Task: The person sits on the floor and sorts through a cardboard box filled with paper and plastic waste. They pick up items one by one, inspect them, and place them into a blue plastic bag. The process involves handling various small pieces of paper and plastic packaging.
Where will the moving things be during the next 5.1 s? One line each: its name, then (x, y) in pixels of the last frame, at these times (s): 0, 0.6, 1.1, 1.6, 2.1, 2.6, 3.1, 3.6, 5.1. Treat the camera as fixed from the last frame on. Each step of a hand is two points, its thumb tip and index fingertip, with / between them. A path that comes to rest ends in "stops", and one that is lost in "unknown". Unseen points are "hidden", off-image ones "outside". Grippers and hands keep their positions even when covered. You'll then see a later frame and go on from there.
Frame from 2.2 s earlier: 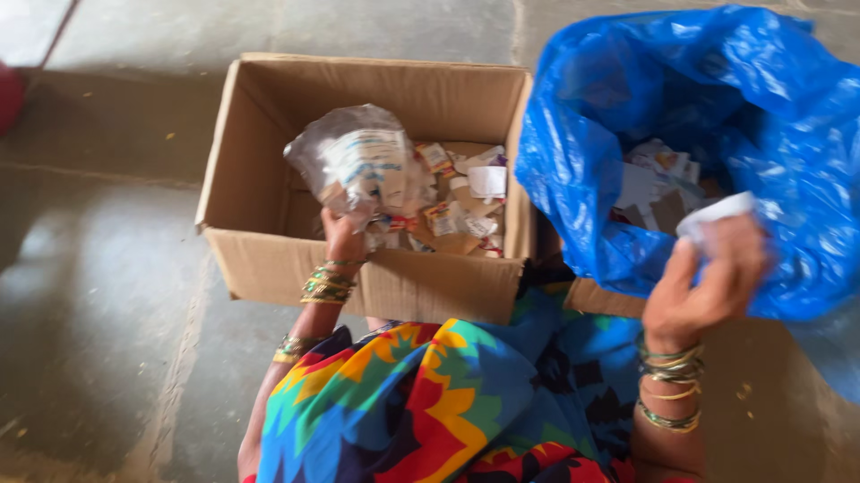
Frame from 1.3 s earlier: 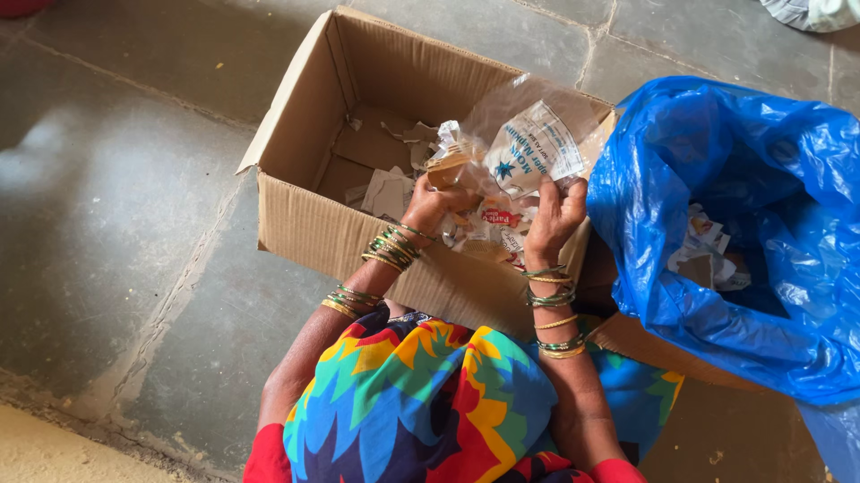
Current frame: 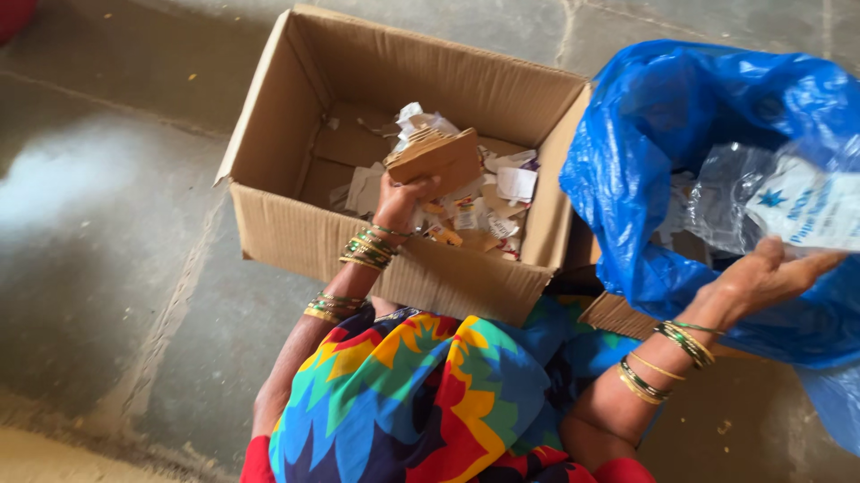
clear plastic bag with blue printed label: (782, 201) (675, 221) (675, 221) (675, 221) (675, 221) (675, 221) (675, 221) (675, 221) hidden
brown cardboard piece: (437, 161) (437, 168) (448, 170) (452, 169) (459, 161) (500, 136) (645, 151) (692, 234) (692, 234)
crumpled white paper: (414, 122) (426, 125) (431, 124) (419, 144) (422, 148) (424, 155) (423, 157) (428, 160) hidden
small clear plastic wrapper: hidden hidden hidden hidden hidden (457, 188) (460, 174) (466, 176) (464, 167)
clear zip pouch: hidden hidden hidden hidden (435, 187) (436, 181) (435, 164) (441, 161) (432, 160)
right hand: (771, 242)/(855, 239) (481, 196)/(463, 151) (456, 202)/(474, 154) (454, 210)/(472, 158) (456, 209)/(471, 157) (509, 175)/(510, 157) (610, 182)/(617, 159) (516, 176)/(517, 155) (660, 205)/(660, 195)

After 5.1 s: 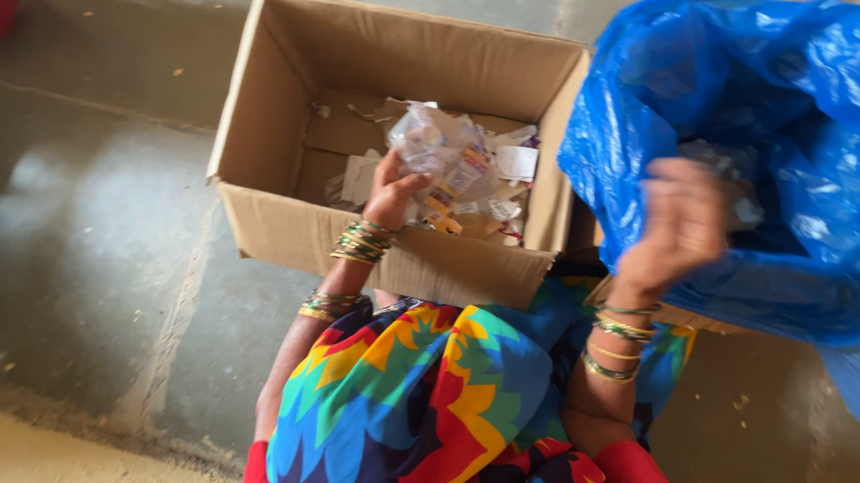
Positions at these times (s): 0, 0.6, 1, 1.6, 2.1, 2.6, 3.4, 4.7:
small clear plastic wrapper: (457, 150) (458, 153) (455, 153) (492, 165) (498, 156) (496, 129) hidden hidden
clear zip pouch: (423, 145) (421, 148) (430, 160) (430, 165) (414, 167) (410, 173) (418, 172) (448, 166)
left hand: (425, 180)/(423, 134) (425, 170)/(423, 134) (412, 146)/(428, 127) (421, 165)/(417, 133) (404, 163)/(397, 134) (399, 169)/(394, 142) (407, 162)/(409, 137) (428, 165)/(419, 149)
right hand: (664, 185)/(665, 174) (467, 186)/(500, 147) (482, 187)/(501, 149) (500, 174)/(507, 143) (538, 175)/(537, 151) (517, 173)/(554, 138) (604, 189)/(619, 166) (465, 175)/(466, 167)

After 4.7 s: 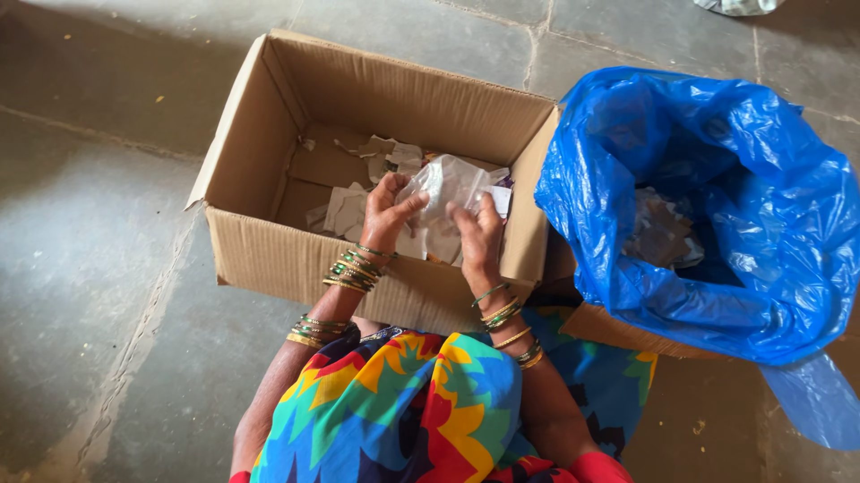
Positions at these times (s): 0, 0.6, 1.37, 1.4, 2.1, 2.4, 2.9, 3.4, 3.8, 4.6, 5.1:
clear zip pouch: (443, 197) (453, 202) (443, 201) (442, 202) (622, 179) hidden hidden hidden hidden hidden hidden
bunch of scraps with pink and red packaging: hidden hidden hidden hidden hidden hidden hidden hidden hidden (398, 158) (512, 96)
rounded white paper scrap bunch: hidden hidden hidden hidden hidden hidden hidden hidden hidden (429, 199) (487, 181)
left hand: (425, 195)/(415, 181) (417, 210)/(417, 182) (402, 191)/(415, 191) (400, 192)/(413, 193) (387, 193)/(394, 191) (384, 186)/(391, 178) (382, 258)/(373, 236) (373, 273)/(372, 233) (372, 274)/(372, 236) (383, 279)/(375, 236) (437, 186)/(419, 163)
right hand: (459, 206)/(459, 198) (459, 210)/(457, 202) (471, 209)/(473, 198) (471, 209)/(473, 199) (651, 241)/(661, 234) (773, 278)/(780, 283) (403, 214)/(389, 165) (379, 234)/(347, 205) (389, 236)/(369, 201) (418, 164)/(416, 158) (512, 141)/(517, 126)

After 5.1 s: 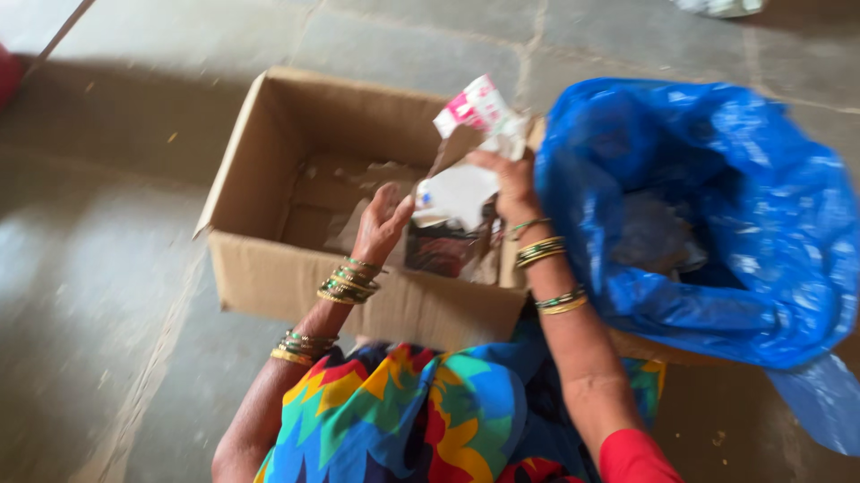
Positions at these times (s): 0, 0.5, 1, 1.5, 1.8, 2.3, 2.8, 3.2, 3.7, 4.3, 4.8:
bunch of scraps with pink and red packaging: (473, 114) (428, 140) (390, 179) (388, 185) (389, 186) (392, 188) (413, 191) (402, 193) (388, 187) (383, 192) (383, 197)
rounded white paper scrap bunch: (457, 195) (435, 185) (445, 187) (441, 199) (466, 184) (451, 198) (431, 251) (424, 251) (473, 174) (468, 177) (466, 189)
torn newspaper piece: (443, 248) (446, 221) (446, 148) (452, 148) (450, 147) (455, 155) (476, 191) (461, 191) hidden hidden hidden
left hand: (410, 201)/(395, 182) (393, 192)/(416, 181) (409, 191)/(412, 183) (401, 189)/(402, 186) (403, 192)/(407, 186) (409, 196)/(410, 191) (427, 208)/(423, 198) (415, 212)/(409, 202) (401, 208)/(395, 196) (396, 210)/(391, 200) (398, 214)/(391, 205)
right hand: (477, 156)/(481, 142) (451, 167)/(447, 151) (423, 227)/(410, 205) (447, 215)/(436, 191) (461, 188)/(448, 178) (447, 207)/(435, 198) (424, 255)/(425, 259) (425, 250)/(419, 248) (462, 187)/(459, 182) (463, 198)/(454, 169) (466, 196)/(458, 179)

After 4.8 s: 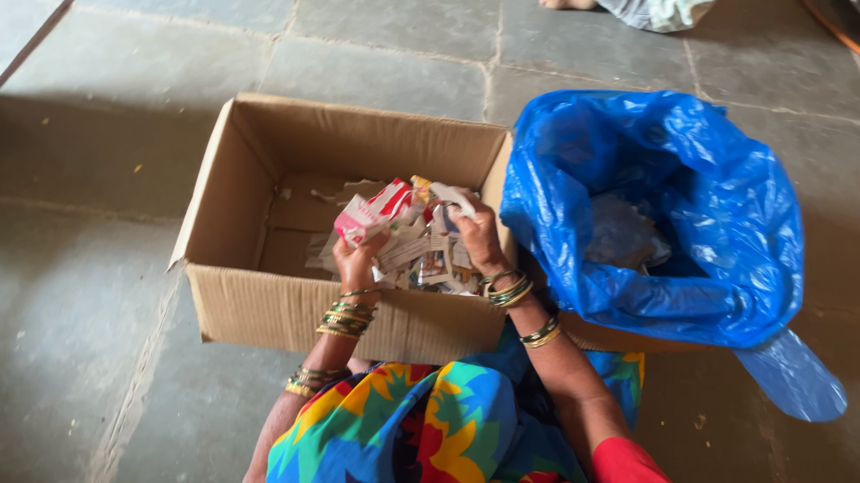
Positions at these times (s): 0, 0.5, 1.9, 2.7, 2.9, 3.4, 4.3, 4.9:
bunch of scraps with pink and red packaging: (368, 216) (373, 206) (361, 208) (359, 207) (362, 207) (350, 210) (363, 204) (361, 206)
rounded white paper scrap bunch: (451, 203) (661, 198) (458, 202) (457, 200) (462, 201) (453, 203) (439, 211) (436, 216)
left hand: (385, 233)/(378, 223) (386, 227)/(378, 216) (374, 222)/(369, 219) (373, 223)/(366, 215) (376, 223)/(368, 216) (367, 227)/(362, 219) (377, 221)/(370, 217) (375, 221)/(368, 216)
right hand: (452, 210)/(443, 194) (683, 199)/(642, 183) (454, 232)/(441, 195) (452, 213)/(441, 192) (464, 204)/(439, 203) (451, 210)/(441, 223) (438, 220)/(427, 212) (446, 216)/(431, 217)

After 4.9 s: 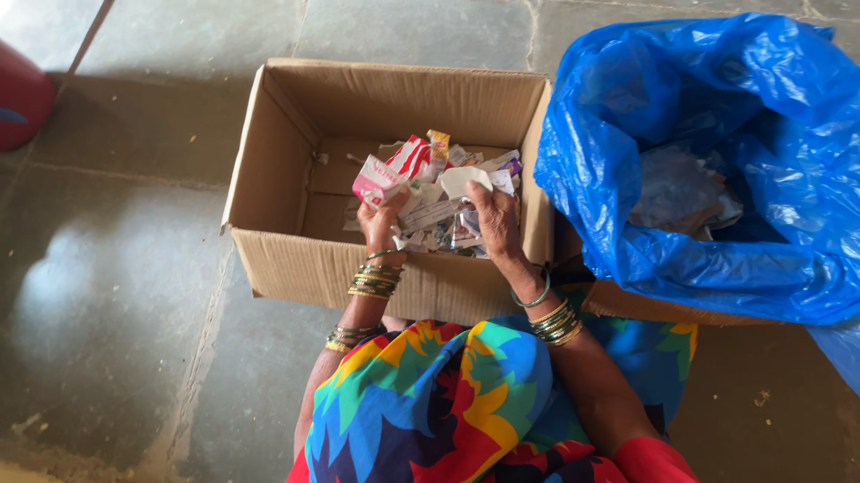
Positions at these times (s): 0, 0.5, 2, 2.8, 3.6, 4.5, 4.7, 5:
bunch of scraps with pink and red packaging: (390, 176) (412, 176) (418, 178) (426, 181) (413, 185) (414, 179) stops
left hand: (404, 191)/(398, 186) (423, 194)/(421, 187) (435, 195)/(433, 185) (436, 202)/(433, 188) (432, 196)/(427, 184) (423, 194)/(417, 188) stops
right hand: (474, 184)/(460, 185) (465, 193)/(460, 183) (451, 218)/(438, 170) (445, 204)/(440, 167) (454, 192)/(446, 162) (448, 345)/(432, 330) (447, 349)/(432, 336) (445, 358)/(436, 347)

